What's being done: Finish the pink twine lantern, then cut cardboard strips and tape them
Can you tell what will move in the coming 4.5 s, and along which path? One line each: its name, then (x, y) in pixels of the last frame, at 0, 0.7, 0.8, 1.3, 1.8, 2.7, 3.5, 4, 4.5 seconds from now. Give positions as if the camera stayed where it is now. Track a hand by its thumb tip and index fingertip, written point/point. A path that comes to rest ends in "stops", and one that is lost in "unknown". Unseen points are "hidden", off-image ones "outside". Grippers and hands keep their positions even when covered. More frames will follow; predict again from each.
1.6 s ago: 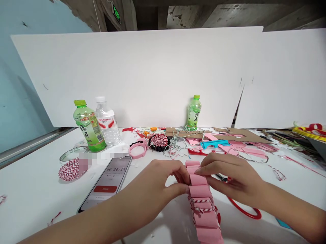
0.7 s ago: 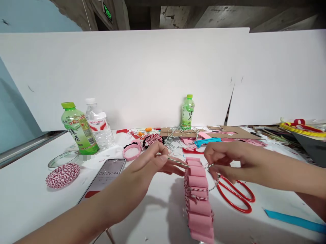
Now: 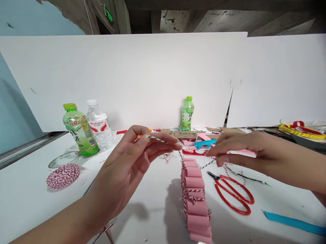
pink twine lantern: (196, 201) (195, 210) (195, 215) (191, 205) (187, 218) (195, 225) (184, 214) (184, 212) (247, 223)
green and white twine piece: (180, 150) (192, 143) (196, 145) (195, 160) (185, 172) hidden hidden (175, 162) (182, 185)
left hand: (146, 134)/(156, 142) (184, 136)/(183, 147) (193, 135)/(191, 147) (213, 139)/(216, 149) (199, 135)/(201, 140) (201, 230)/(189, 233) (198, 173)/(194, 180) (183, 147)/(182, 149) (178, 161)/(180, 158)
right hand: (219, 156)/(207, 157) (216, 155)/(191, 150) (215, 150)/(192, 147) (217, 141)/(203, 131) (196, 190)/(172, 188) (192, 180)/(179, 184) (196, 174)/(184, 176) (198, 175)/(187, 174) (235, 182)/(229, 187)

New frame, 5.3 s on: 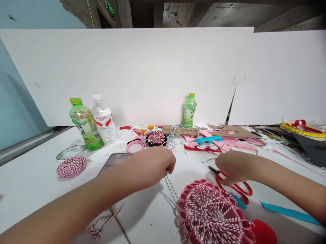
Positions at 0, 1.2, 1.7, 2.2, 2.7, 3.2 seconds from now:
green and white twine piece: (171, 187) (160, 192) (169, 182) hidden hidden hidden
red-handled scissors: (231, 184) (184, 166) (186, 176) (187, 187) (186, 186) (184, 188)
left hand: (163, 170)/(168, 178) (166, 176)/(159, 183) (168, 174)/(167, 180) (175, 182)/(172, 191) (176, 184)/(171, 196) (174, 183)/(170, 195)
right hand: (211, 170)/(215, 171) (188, 172)/(185, 170) unknown

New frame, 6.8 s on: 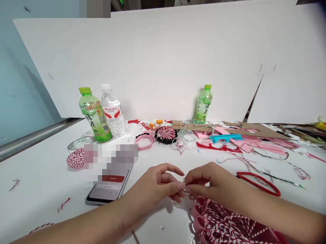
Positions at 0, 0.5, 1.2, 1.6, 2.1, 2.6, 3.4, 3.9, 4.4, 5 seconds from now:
pink twine lantern: (230, 226) (230, 226) (230, 226) (230, 226) (227, 227) (214, 220) (213, 228) stops
green and white twine piece: (186, 195) (188, 196) (189, 192) (191, 195) (186, 192) (184, 186) (183, 191) stops
left hand: (188, 185)/(185, 179) (190, 183)/(184, 186) (181, 177)/(182, 172) (194, 200)/(192, 193) (192, 185)/(186, 194) (186, 186)/(182, 200) (185, 191)/(183, 204) (187, 194)/(189, 204) (185, 196)/(186, 206) (185, 192)/(185, 207)
right hand: (185, 189)/(185, 199) (183, 188)/(181, 198) (186, 187)/(187, 191) (189, 191)/(190, 187) (185, 179)/(188, 177) (191, 197)/(180, 171) (197, 187)/(188, 191) (196, 189)/(187, 193) (192, 196)/(181, 190) (193, 190)/(189, 193)

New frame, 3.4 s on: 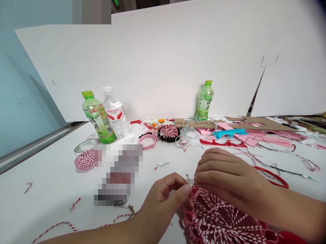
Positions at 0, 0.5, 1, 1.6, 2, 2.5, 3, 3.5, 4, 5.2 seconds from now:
pink twine lantern: (221, 218) (221, 218) (221, 218) (221, 218) (221, 218) (221, 218) (221, 218) (221, 218) (215, 226) (224, 223)
green and white twine piece: (189, 186) (192, 185) (191, 187) (190, 186) (189, 185) (189, 186) (191, 190) (187, 184) (182, 199) (184, 183)
left hand: (192, 185)/(190, 198) (194, 189)/(195, 198) (192, 191)/(193, 200) (191, 187)/(192, 201) (187, 183)/(191, 199) (188, 183)/(190, 201) (190, 186)/(189, 203) (185, 182)/(187, 202) (188, 182)/(186, 199) (182, 179)/(184, 183)
right hand: (203, 181)/(194, 185) (202, 183)/(194, 187) (199, 190)/(187, 185) (199, 185)/(196, 188) (196, 186)/(190, 189) (196, 187)/(190, 190) (196, 189)/(185, 193) (196, 184)/(191, 186) (196, 190)/(188, 199) (193, 183)/(186, 187)

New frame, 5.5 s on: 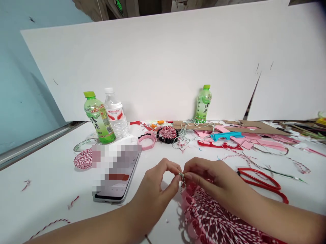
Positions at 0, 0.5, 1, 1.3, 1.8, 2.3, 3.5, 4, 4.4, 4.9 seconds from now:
pink twine lantern: (219, 218) (224, 222) (222, 219) (222, 220) (228, 225) (226, 223) (220, 224) (216, 225) (215, 221) (215, 224)
green and white twine piece: (182, 180) (185, 187) (187, 187) (186, 187) (189, 193) (188, 194) (186, 192) (185, 191) (185, 193) (183, 184)
left hand: (180, 174)/(181, 178) (182, 176)/(186, 183) (183, 180)/(183, 185) (183, 181)/(182, 186) (181, 185)/(185, 191) (180, 191)/(180, 194) (185, 187)/(182, 191) (184, 184)/(180, 212) (187, 181)/(179, 202) (187, 186)/(184, 192)
right hand: (186, 174)/(185, 179) (197, 178)/(185, 182) (188, 178)/(188, 185) (189, 179)/(188, 187) (190, 181)/(189, 189) (186, 184)/(188, 187) (194, 189)/(194, 200) (198, 190)/(194, 203) (197, 193)/(187, 199) (195, 190)/(187, 199)

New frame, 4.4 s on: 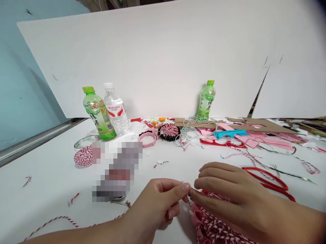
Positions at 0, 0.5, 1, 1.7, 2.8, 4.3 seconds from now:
pink twine lantern: (222, 226) (222, 229) (224, 228) (224, 227) (234, 233) (243, 229)
green and white twine piece: (188, 195) (186, 185) (187, 187) (187, 188) (194, 196) (200, 200)
left hand: (191, 182)/(182, 204) (191, 187)/(186, 192) (188, 183)/(187, 188) (184, 181)/(183, 189) (182, 184)/(192, 193) (189, 188)/(198, 198)
right hand: (202, 196)/(191, 201) (200, 192)/(191, 201) (195, 187)/(187, 194) (193, 181)/(190, 188) (193, 182)/(194, 191) (196, 191)/(202, 188)

